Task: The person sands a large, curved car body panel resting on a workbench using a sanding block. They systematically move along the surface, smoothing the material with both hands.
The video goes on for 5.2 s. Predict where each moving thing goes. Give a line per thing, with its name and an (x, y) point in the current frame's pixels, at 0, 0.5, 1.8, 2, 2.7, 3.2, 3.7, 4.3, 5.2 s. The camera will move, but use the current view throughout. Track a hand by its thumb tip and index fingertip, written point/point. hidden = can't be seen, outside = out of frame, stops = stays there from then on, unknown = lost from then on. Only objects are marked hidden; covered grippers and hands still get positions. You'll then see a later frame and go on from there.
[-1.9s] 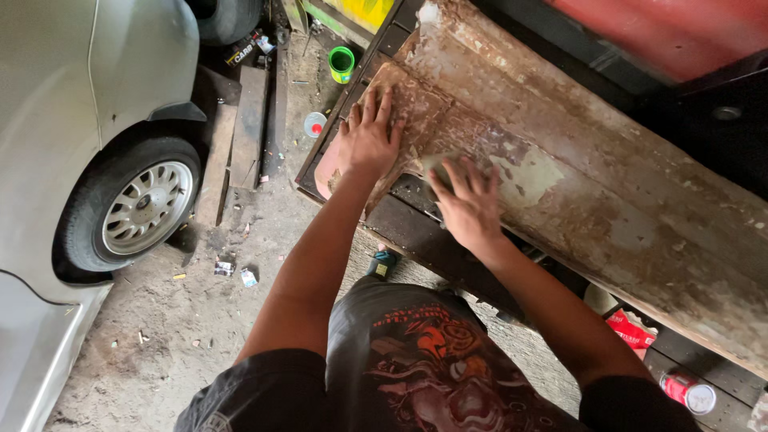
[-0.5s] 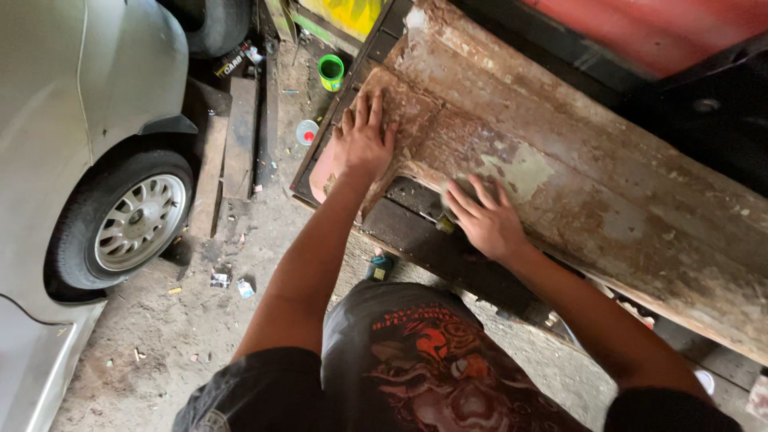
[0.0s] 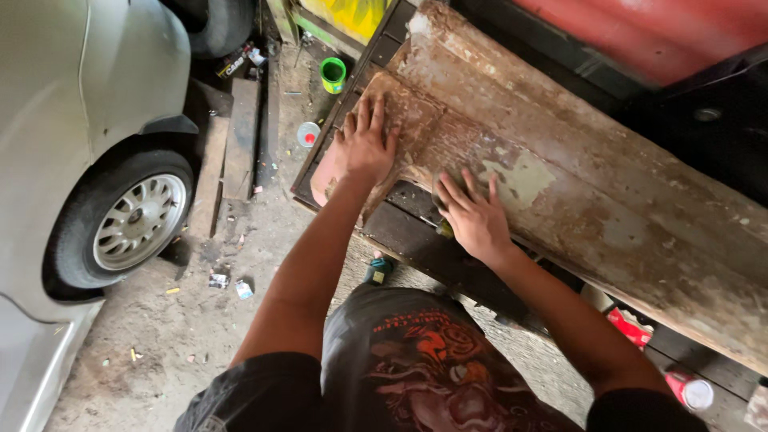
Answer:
small grey sanding block: (454, 186) (447, 189) (465, 191) (459, 188) (471, 191) (453, 181) (453, 181) (477, 190) (458, 172)
left hand: (397, 130)/(379, 94) (396, 131)/(378, 95) (396, 132)/(377, 95) (396, 130)/(377, 94) (397, 129)/(376, 93) (393, 133)/(376, 95) (396, 133)/(376, 96) (401, 132)/(381, 96) (376, 159)/(358, 126)
right hand: (448, 221)/(445, 191) (450, 223)/(444, 195) (454, 220)/(446, 189) (454, 220)/(447, 191) (451, 215)/(445, 185) (441, 211)/(439, 182) (439, 209)/(441, 183) (462, 217)/(457, 189) (450, 196)/(454, 183)

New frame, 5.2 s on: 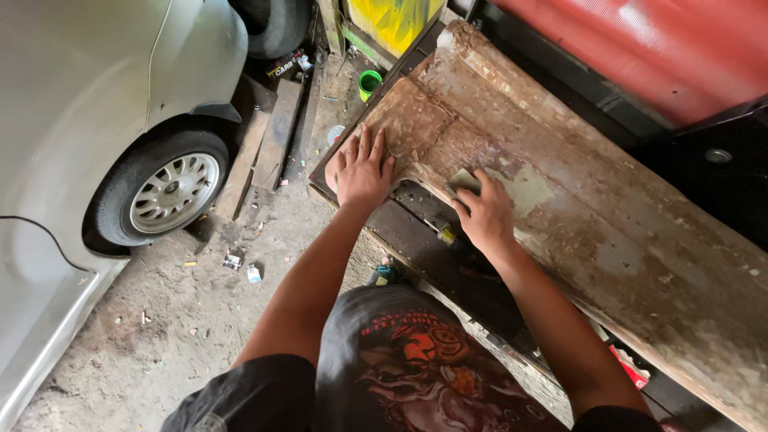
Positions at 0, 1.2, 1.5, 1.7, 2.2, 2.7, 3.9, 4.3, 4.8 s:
small grey sanding block: (467, 182) (461, 193) (452, 186) (457, 191) (452, 188) (464, 193) (455, 189) (453, 183) (461, 194)
right hand: (456, 204)/(461, 193) (453, 206)/(443, 191) (454, 205)/(442, 189) (453, 206)/(445, 192) (449, 206)/(442, 191) (453, 214)/(454, 195) stops

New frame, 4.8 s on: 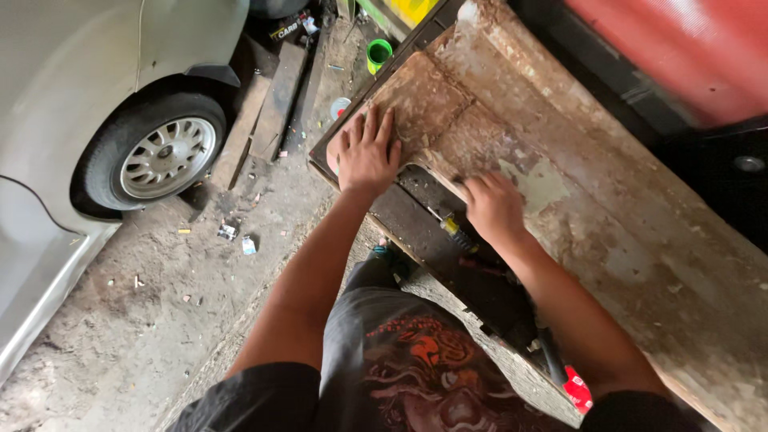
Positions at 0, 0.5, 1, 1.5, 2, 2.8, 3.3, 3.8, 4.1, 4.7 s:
small grey sanding block: (469, 182) (460, 175) (459, 173) (466, 182) (454, 166) (453, 168) (461, 179) (454, 170) (460, 183) (445, 155)
right hand: (460, 185)/(462, 181) (460, 183)/(462, 182) (460, 184)/(460, 179) (456, 187)/(458, 183) (457, 185)/(460, 182) (455, 185)/(456, 181) (451, 184)/(454, 180) (449, 180)/(450, 173) (449, 179)/(451, 175) (444, 172)/(449, 168)

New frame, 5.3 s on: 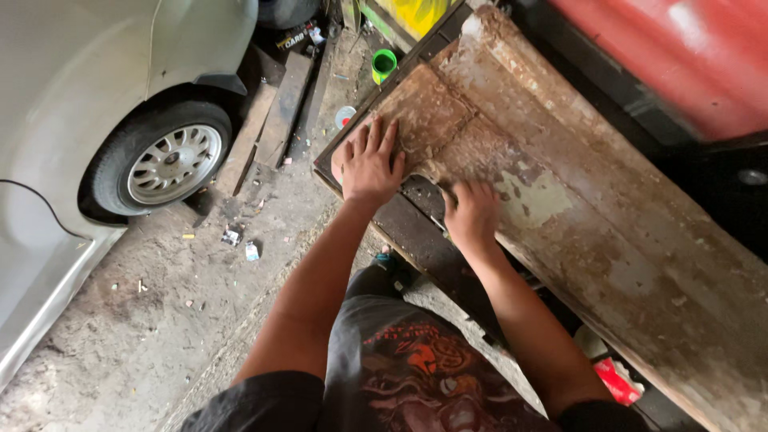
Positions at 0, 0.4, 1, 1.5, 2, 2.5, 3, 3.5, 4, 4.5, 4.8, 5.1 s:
small grey sanding block: (451, 190) (497, 169) (524, 199) (523, 196) (468, 195) (465, 199) (467, 195) (457, 159) (460, 182) (467, 153) (459, 152) (466, 168)
left hand: (402, 155)/(392, 117) (401, 155)/(391, 118) (393, 165)/(384, 126) (389, 164)/(379, 127) (394, 161)/(385, 123) (405, 164)/(392, 127) (414, 162)/(403, 118) stops
right hand: (441, 189)/(449, 187) (487, 171)/(496, 170) (519, 198)/(526, 188) (511, 194)/(519, 189) (470, 207)/(472, 203) (459, 208)/(461, 201) (461, 200)/(466, 196) (459, 176)/(467, 175) (460, 176)/(467, 173) (457, 169)/(467, 172) (460, 168)/(466, 168) (460, 183)/(464, 183)

